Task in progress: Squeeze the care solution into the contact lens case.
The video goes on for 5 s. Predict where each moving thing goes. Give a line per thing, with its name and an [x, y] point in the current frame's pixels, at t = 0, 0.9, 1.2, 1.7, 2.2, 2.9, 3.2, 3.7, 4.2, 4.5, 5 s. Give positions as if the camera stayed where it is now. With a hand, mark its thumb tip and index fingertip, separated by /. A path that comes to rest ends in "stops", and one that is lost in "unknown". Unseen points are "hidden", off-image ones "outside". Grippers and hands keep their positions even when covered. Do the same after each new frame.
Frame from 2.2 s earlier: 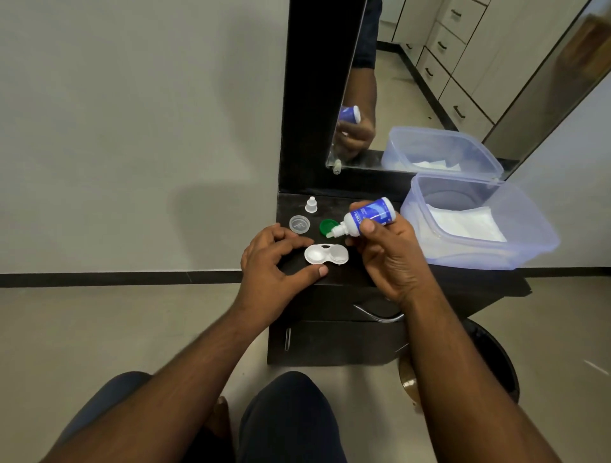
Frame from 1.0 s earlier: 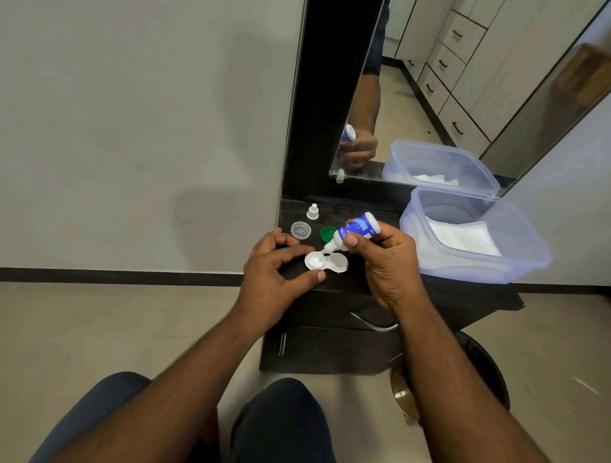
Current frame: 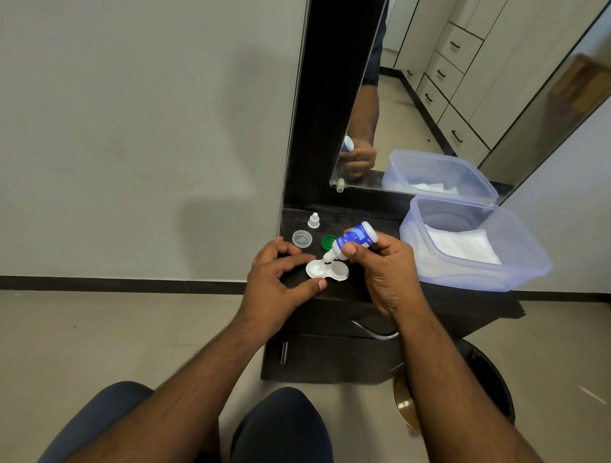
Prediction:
white solution bottle with blue label: [353, 241] [354, 239] [359, 235] [360, 236] [356, 238] [355, 239] [365, 234] [358, 237] stops
right hand: [344, 246]/[344, 233] [343, 244]/[348, 235] [349, 240]/[350, 228] [352, 240]/[352, 231] [348, 242]/[348, 232] [346, 244]/[348, 233] [356, 240]/[355, 227] [351, 243]/[350, 232] [347, 244]/[348, 232] stops

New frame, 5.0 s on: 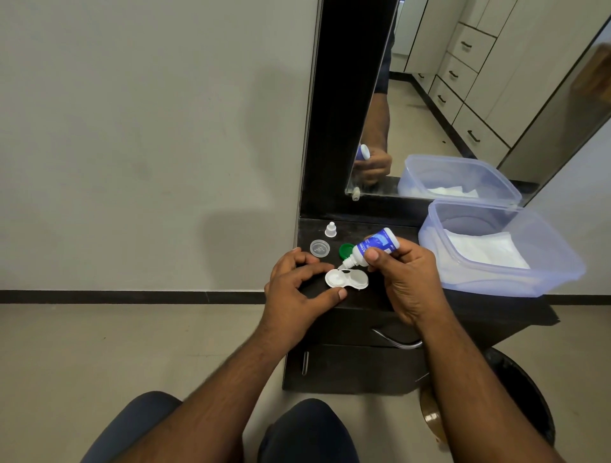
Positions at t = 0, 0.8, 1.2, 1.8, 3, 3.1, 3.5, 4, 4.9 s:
white solution bottle with blue label: [374, 246] [392, 239] [400, 237] [392, 241] [394, 239] [395, 238] [392, 242] [393, 242] [396, 240]
right hand: [366, 252]/[366, 241] [397, 235]/[382, 235] [401, 231]/[397, 228] [388, 234]/[386, 232] [392, 234]/[385, 230] [394, 232]/[386, 229] [387, 234]/[383, 232] [391, 236]/[385, 232] [394, 232]/[391, 228]

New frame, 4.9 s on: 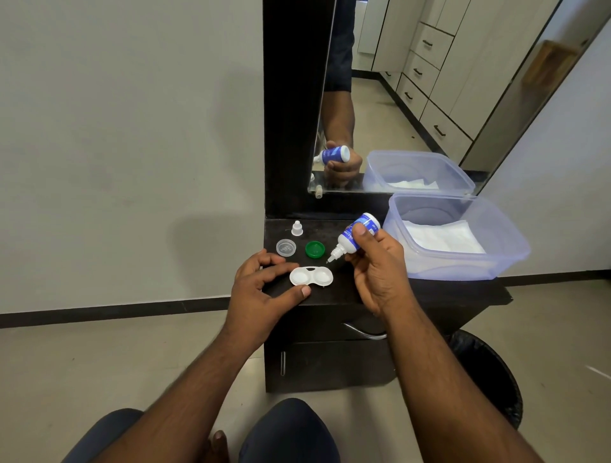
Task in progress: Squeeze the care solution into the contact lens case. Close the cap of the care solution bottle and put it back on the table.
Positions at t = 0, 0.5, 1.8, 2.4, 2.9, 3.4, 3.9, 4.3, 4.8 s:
white solution bottle with blue label: [357, 234] [354, 236] [350, 230] [338, 228] [335, 231] [335, 232] stops
small white bottle cap: [297, 228] [297, 228] [297, 228] [295, 220] [325, 200] [334, 204] stops
left hand: [309, 287]/[298, 263] [307, 287]/[299, 262] [297, 272]/[291, 263] [299, 216]/[297, 212] [329, 205]/[330, 198] [338, 206]/[340, 198] [340, 207]/[338, 204] [325, 199]/[334, 194] [340, 208]/[345, 207]
right hand: [354, 226]/[351, 223] [351, 227]/[347, 225] [342, 234]/[348, 222] [331, 243]/[341, 218] [329, 245]/[337, 221] stops

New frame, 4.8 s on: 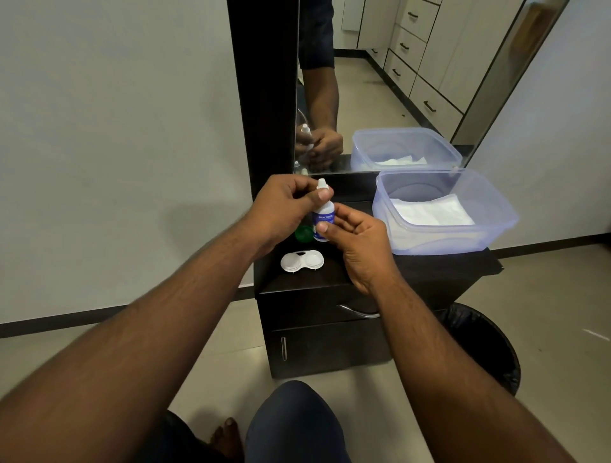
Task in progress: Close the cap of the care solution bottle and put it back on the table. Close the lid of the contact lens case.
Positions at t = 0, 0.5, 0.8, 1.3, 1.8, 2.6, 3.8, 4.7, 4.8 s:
white solution bottle with blue label: [324, 219] [325, 216] [324, 216] [326, 214] [337, 215] [338, 208] [331, 214] stops
small white bottle cap: [323, 186] [319, 185] [321, 189] [325, 185] [336, 189] [346, 193] [335, 194] stops
left hand: [325, 190]/[330, 189] [334, 194]/[320, 187] [325, 181]/[311, 179] [334, 187]/[327, 192] [340, 190]/[337, 185] [326, 187]/[328, 176] [294, 265]/[287, 257] [304, 268]/[295, 251] [303, 267]/[294, 251]
right hand: [319, 228]/[321, 205] [319, 228]/[324, 201] [318, 227]/[320, 202] [323, 225]/[323, 204] [323, 224]/[328, 206] [325, 220]/[335, 197] [309, 273]/[309, 241] [310, 269]/[306, 247] [311, 270]/[307, 247]

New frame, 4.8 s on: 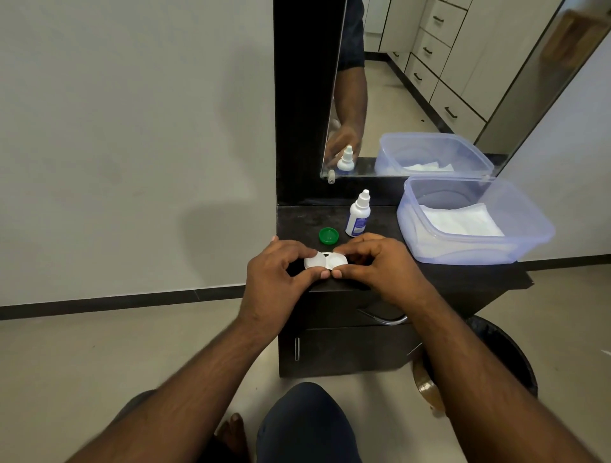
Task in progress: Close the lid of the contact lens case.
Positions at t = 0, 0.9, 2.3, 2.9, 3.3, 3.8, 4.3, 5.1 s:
green lens case lid: [328, 235] [328, 235] [328, 235] [328, 235] [341, 243] [357, 250] [336, 259] [337, 260]
left hand: [327, 269]/[318, 252] [320, 271]/[320, 252] [328, 273]/[322, 254] [324, 273]/[322, 260] [325, 273]/[322, 260] [324, 274]/[320, 262] stops
right hand: [334, 272]/[330, 249] [334, 271]/[331, 248] [333, 272]/[329, 250] [339, 252]/[331, 236] [347, 254]/[340, 243] [356, 259]/[348, 239] [339, 271]/[334, 246] [346, 270]/[340, 257]

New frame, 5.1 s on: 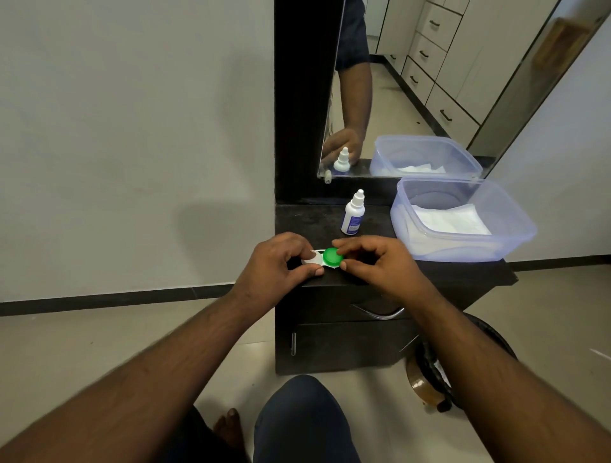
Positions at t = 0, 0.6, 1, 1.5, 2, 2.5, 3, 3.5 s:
right hand: [342, 266]/[337, 254] [333, 267]/[333, 255] [334, 272]/[333, 255] [336, 268]/[332, 253] [333, 271]/[331, 241] [336, 271]/[329, 237] [336, 269]/[326, 243] [328, 269]/[327, 245]

